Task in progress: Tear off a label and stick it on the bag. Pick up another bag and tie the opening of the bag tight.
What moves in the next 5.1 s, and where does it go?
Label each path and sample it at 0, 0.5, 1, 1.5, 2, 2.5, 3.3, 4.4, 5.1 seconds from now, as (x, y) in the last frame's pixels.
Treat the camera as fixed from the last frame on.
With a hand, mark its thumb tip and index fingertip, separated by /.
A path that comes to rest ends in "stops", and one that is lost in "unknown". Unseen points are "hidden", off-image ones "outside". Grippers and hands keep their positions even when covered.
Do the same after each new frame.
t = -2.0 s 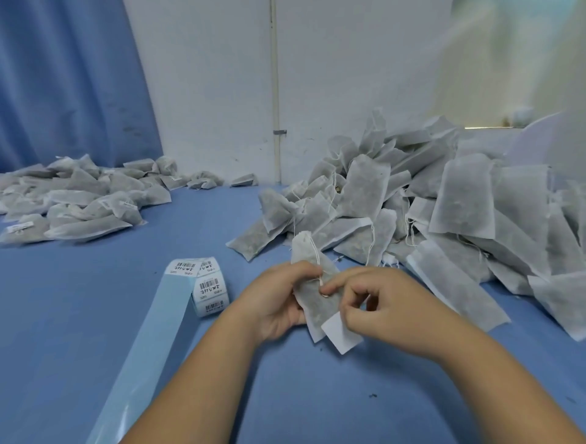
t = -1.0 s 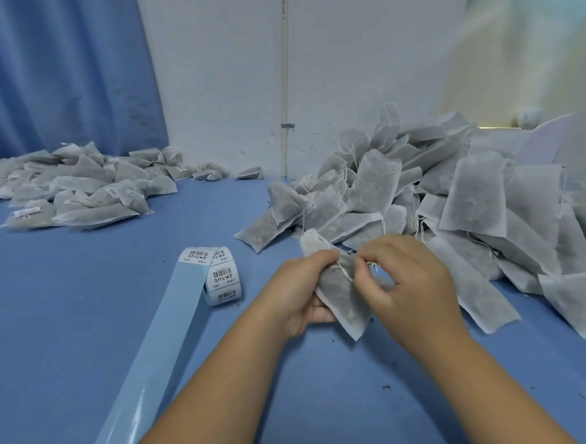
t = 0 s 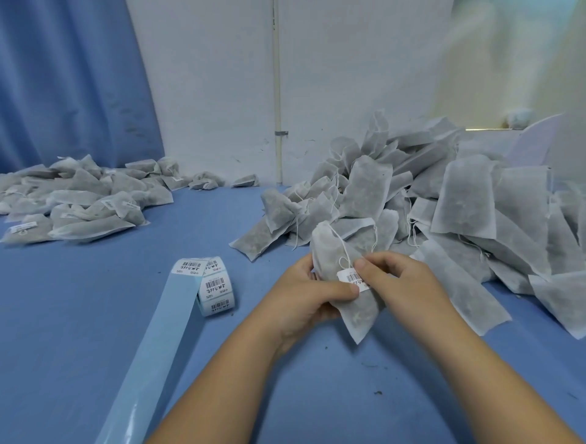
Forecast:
white mesh drawstring bag: (345, 281) (338, 279) (309, 230) (157, 250) (92, 248) stops
white barcode label: (353, 280) (346, 277) (315, 236) (133, 245) (110, 243) (88, 241) stops
white mesh drawstring bag: (461, 287) (461, 287) (461, 287) (461, 287) (461, 287) (461, 287) (461, 286) (400, 260) (377, 273)
left hand: (355, 294)/(355, 266) (358, 276)/(360, 259) (295, 230)/(308, 231) (122, 244)/(123, 256) (100, 234)/(103, 232) (264, 213)/(270, 208) (364, 276)/(370, 279) (417, 264)/(403, 255) (388, 253)/(384, 244)
right hand: (355, 259)/(352, 262) (354, 260)/(351, 257) (322, 245)/(316, 247) (207, 219)/(199, 223) (224, 237)/(216, 246) (315, 267)/(307, 271) (471, 263)/(481, 261) (398, 303)/(396, 278) (379, 228)/(377, 218)

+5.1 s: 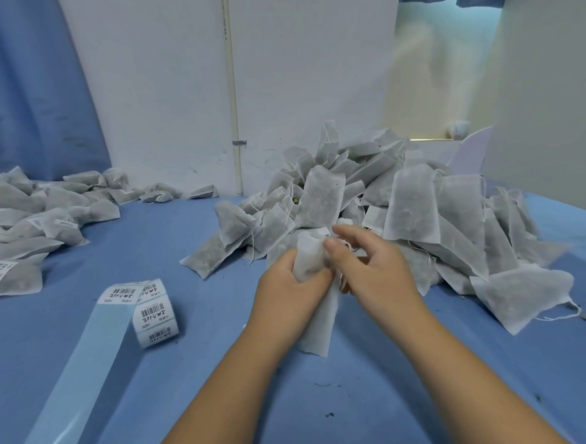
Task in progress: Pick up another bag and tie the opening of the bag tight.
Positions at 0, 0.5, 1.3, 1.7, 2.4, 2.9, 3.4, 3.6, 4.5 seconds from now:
white mesh drawstring bag: (318, 291) (308, 288) (332, 311) (346, 352) (306, 386) (292, 408) (301, 385) (328, 380) (317, 406)
left hand: (335, 266)/(332, 256) (326, 276)/(313, 256) (337, 318)/(348, 292) (391, 303)/(400, 279) (374, 276)/(372, 305) (335, 303)/(371, 303) (352, 264)/(366, 288) (333, 252)/(358, 247) (355, 277)/(368, 309)
right hand: (325, 240)/(325, 230) (355, 256)/(341, 269) (416, 225)/(431, 251) (444, 212)/(462, 239) (408, 224)/(409, 248) (383, 234)/(378, 258) (368, 242)/(368, 263) (348, 256)/(348, 272) (335, 279)/(334, 288)

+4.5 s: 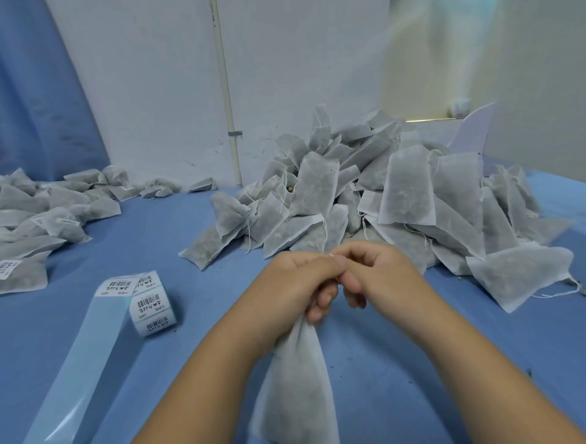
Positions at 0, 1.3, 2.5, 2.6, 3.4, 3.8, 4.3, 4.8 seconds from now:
white mesh drawstring bag: (297, 385) (305, 383) (299, 374) (299, 374) (295, 377) (295, 377) (288, 367) (256, 364)
left hand: (342, 260)/(354, 291) (332, 258)/(332, 279) (324, 248)/(311, 279) (325, 250)/(311, 282) (334, 286)/(326, 290) (329, 289)/(323, 291) (321, 278)/(319, 285) (286, 287)/(280, 300)
right hand: (323, 264)/(323, 272) (335, 277)/(331, 283) (322, 268)/(312, 273) (321, 271)/(313, 279) (326, 280)/(326, 283) (311, 290)/(328, 291) (324, 277)/(322, 279) (355, 282)/(347, 280)

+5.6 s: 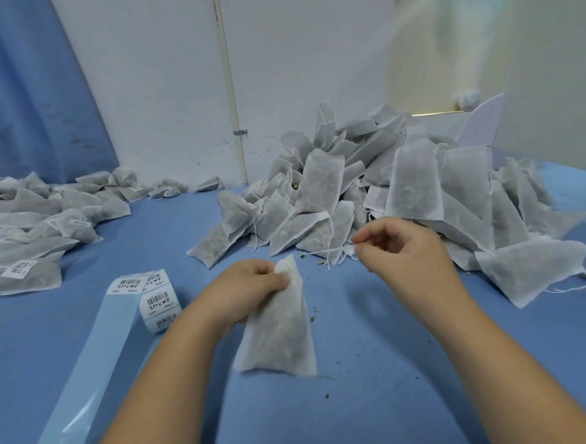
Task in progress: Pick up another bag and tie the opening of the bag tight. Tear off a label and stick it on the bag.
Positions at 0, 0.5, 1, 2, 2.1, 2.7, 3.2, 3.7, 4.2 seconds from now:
white mesh drawstring bag: (278, 322) (298, 281) (302, 263) (56, 319) (60, 319) (69, 329) (84, 338) (85, 342) (78, 340)
roll of barcode labels with blue backing: (156, 300) (156, 300) (156, 300) (145, 300) (141, 302) (149, 296) (163, 288) (151, 288) (153, 291)
white barcode label: hidden hidden (127, 284) (127, 284) (127, 284) (152, 290) (163, 292) (149, 293) (148, 294)
left hand: (290, 284)/(291, 289) (288, 243)/(303, 265) (316, 269)/(327, 273) (46, 315)/(77, 299) (54, 317)/(82, 305) (55, 340)/(95, 323) (69, 350)/(108, 336) (76, 352)/(103, 341) (67, 345)/(98, 338)
right hand: (356, 250)/(352, 244) (322, 294)/(311, 285) (321, 281)/(308, 279) (154, 295)/(156, 295) (152, 295)/(152, 304) (158, 298)/(151, 300) (179, 302)/(174, 292) (137, 307)/(135, 300) (139, 304)/(153, 314)

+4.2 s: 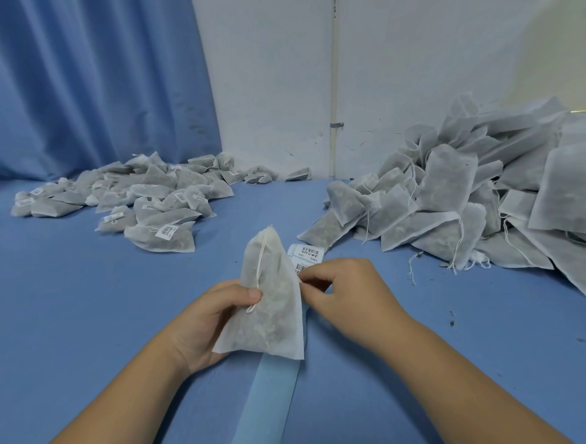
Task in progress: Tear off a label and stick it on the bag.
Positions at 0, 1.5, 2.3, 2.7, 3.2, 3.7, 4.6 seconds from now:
white mesh drawstring bag: (266, 300) (273, 319) (264, 319) (237, 284) (452, 255) (455, 291) (462, 287)
white barcode label: (302, 270) (311, 281) (343, 261) (377, 282) (521, 254) (493, 258) (483, 259)
left hand: (260, 303)/(278, 302) (274, 324)/(284, 324) (266, 322)/(267, 323) (232, 287)/(245, 285) (458, 257)/(458, 255) (460, 293)/(462, 285) (469, 287)/(470, 286)
right hand: (297, 277)/(302, 289) (302, 284)/(306, 304) (353, 254)/(341, 265) (386, 272)/(382, 286) (527, 251)/(521, 260) (505, 252)/(502, 262) (504, 254)/(503, 264)

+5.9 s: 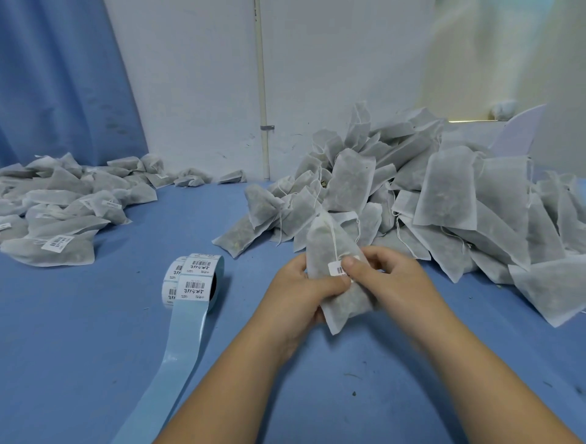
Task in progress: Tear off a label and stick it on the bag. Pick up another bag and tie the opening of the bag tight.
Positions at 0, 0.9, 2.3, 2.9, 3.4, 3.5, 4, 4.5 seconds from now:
white mesh drawstring bag: (337, 273) (324, 275) (86, 198) stops
white barcode label: (342, 267) (333, 271) hidden (82, 192) stops
left hand: (347, 284)/(346, 263) (329, 267)/(340, 268) (82, 213)/(85, 210) (308, 222)/(315, 220) (332, 265)/(346, 261) (326, 264)/(339, 257) (330, 261)/(341, 253) (330, 262)/(343, 253)
right hand: (341, 259)/(342, 255) (334, 263)/(334, 266) (189, 214)/(178, 217) (324, 248)/(317, 256) (367, 261)/(361, 265) (366, 253)/(361, 258) (351, 180)/(358, 189) (363, 180)/(363, 174)

